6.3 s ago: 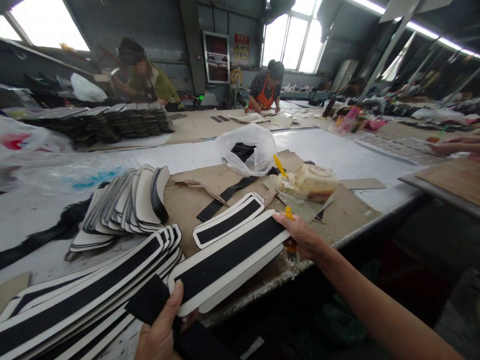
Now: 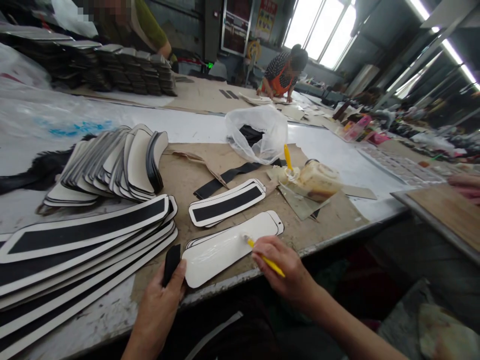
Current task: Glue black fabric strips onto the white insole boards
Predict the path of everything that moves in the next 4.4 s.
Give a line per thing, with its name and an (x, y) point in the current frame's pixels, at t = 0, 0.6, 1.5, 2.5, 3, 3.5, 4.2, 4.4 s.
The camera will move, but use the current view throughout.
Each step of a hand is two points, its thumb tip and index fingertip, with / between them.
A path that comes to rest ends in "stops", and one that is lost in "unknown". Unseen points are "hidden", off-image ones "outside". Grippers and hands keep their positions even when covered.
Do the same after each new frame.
yellow-handled glue brush: (264, 258) (262, 271) (253, 280) (236, 247) (220, 244) (259, 240) (284, 221) (283, 221)
bundle of black fabric strips: hidden (175, 302) (205, 291) (160, 271) (165, 263) (171, 264) (174, 261) (175, 261)
black fabric strip: hidden hidden (222, 267) (239, 264) (231, 258) (228, 256) (232, 246) (232, 246)
right hand: (259, 256)/(251, 255) (248, 255)/(246, 265) (228, 266)/(231, 273) (214, 255)/(223, 260) (200, 254)/(204, 252) (240, 249)/(246, 247) (262, 222)/(268, 222) (261, 221)/(267, 221)

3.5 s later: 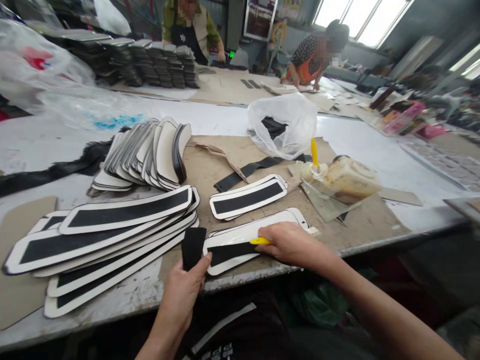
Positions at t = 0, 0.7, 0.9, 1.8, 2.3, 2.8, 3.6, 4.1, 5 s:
yellow-handled glue brush: (279, 238) (306, 221) (305, 221) (318, 221) (318, 242) (305, 255) (272, 230) (277, 220) (300, 224)
bundle of black fabric strips: (193, 250) (196, 248) (197, 248) (187, 252) (168, 267) (145, 277) (75, 272) (138, 261) (201, 249)
white insole board: (251, 242) (251, 242) (251, 242) (254, 239) (252, 247) (238, 253) (209, 236) (135, 215) (135, 215)
black fabric strip: (246, 250) (248, 242) (248, 242) (251, 238) (254, 244) (239, 250) (210, 236) (135, 215) (135, 215)
left hand: (213, 251)/(202, 265) (218, 252)/(205, 268) (218, 251)/(205, 267) (214, 255)/(199, 274) (195, 268)/(183, 281) (178, 274)/(169, 285) (123, 263)/(107, 275) unknown
right hand: (259, 245)/(265, 244) (282, 220)/(289, 220) (281, 219)/(288, 219) (295, 212)/(307, 223) (294, 225)/(305, 233) (291, 231)/(295, 242) (252, 206)/(262, 218) (290, 193)/(269, 210) (294, 216)/(293, 220)

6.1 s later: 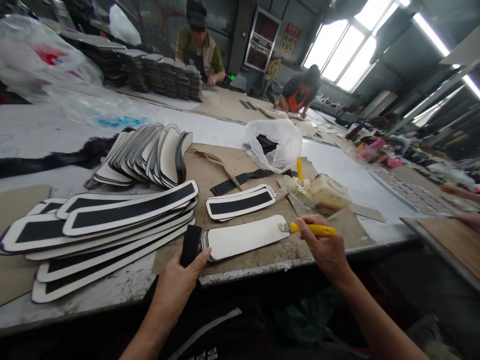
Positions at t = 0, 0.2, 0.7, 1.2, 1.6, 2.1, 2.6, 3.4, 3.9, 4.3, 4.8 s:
yellow-handled glue brush: (306, 229) (297, 236) (311, 238) (269, 270) (270, 270) (302, 251) (247, 231) (259, 235) (288, 223) stops
bundle of black fabric strips: (191, 247) (202, 245) (185, 249) (233, 271) (231, 266) (226, 282) (193, 238) (202, 233) (203, 233) stops
black fabric strip: hidden hidden hidden (246, 253) (247, 246) (298, 242) (251, 244) (246, 240) (250, 235) stops
left hand: (210, 248)/(201, 251) (218, 249)/(211, 256) (206, 248)/(198, 257) (249, 274)/(250, 299) (246, 269)/(247, 278) (237, 290)/(232, 306) (212, 242)/(203, 256) (217, 241)/(205, 255) (217, 240)/(202, 263) (218, 238)/(204, 265) (219, 237)/(206, 259)
right hand: (301, 222)/(299, 223) (289, 232)/(286, 231) (321, 221)/(309, 228) (246, 261)/(253, 276) (255, 252)/(258, 262) (294, 226)/(294, 233) (228, 238)/(239, 242) (246, 238)/(251, 240) (271, 221)/(276, 222) stops

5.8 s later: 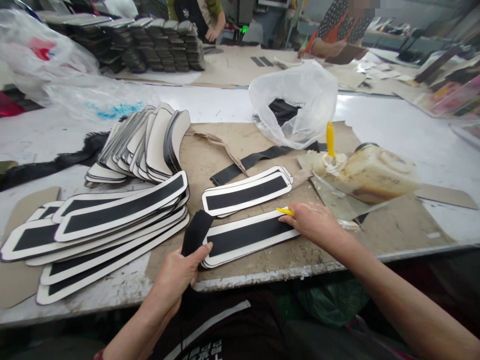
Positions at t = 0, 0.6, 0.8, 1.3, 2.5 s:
yellow-handled glue brush: (315, 219) (310, 217) (316, 216) (332, 219) (293, 281)
bundle of black fabric strips: (196, 235) (196, 236) (196, 234) (197, 236) (98, 283)
white insole board: (253, 236) (253, 236) (253, 236) (253, 236) (215, 262)
black fabric strip: (253, 235) (251, 235) (252, 234) (253, 235) (215, 261)
left hand: (213, 241)/(198, 267) (212, 240)/(203, 263) (213, 239)/(202, 264) (213, 240)/(200, 267) (135, 279)/(122, 304)
right hand: (283, 217)/(293, 217) (286, 215)/(294, 216) (285, 215)/(296, 215) (310, 207)/(313, 217) (279, 240)/(287, 247)

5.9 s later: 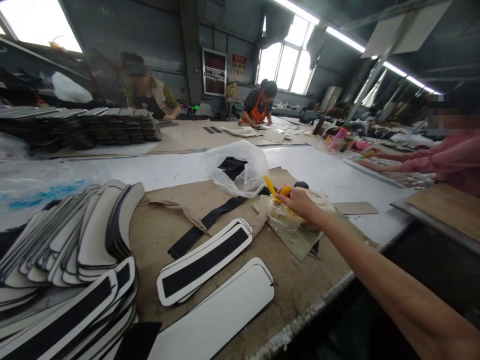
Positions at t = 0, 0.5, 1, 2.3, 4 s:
yellow-handled glue brush: (282, 195) (283, 247) (210, 350) (290, 303) outside
right hand: (276, 196)/(277, 197) (280, 235)/(280, 237) (206, 338)/(212, 339) (281, 302)/(274, 301) outside

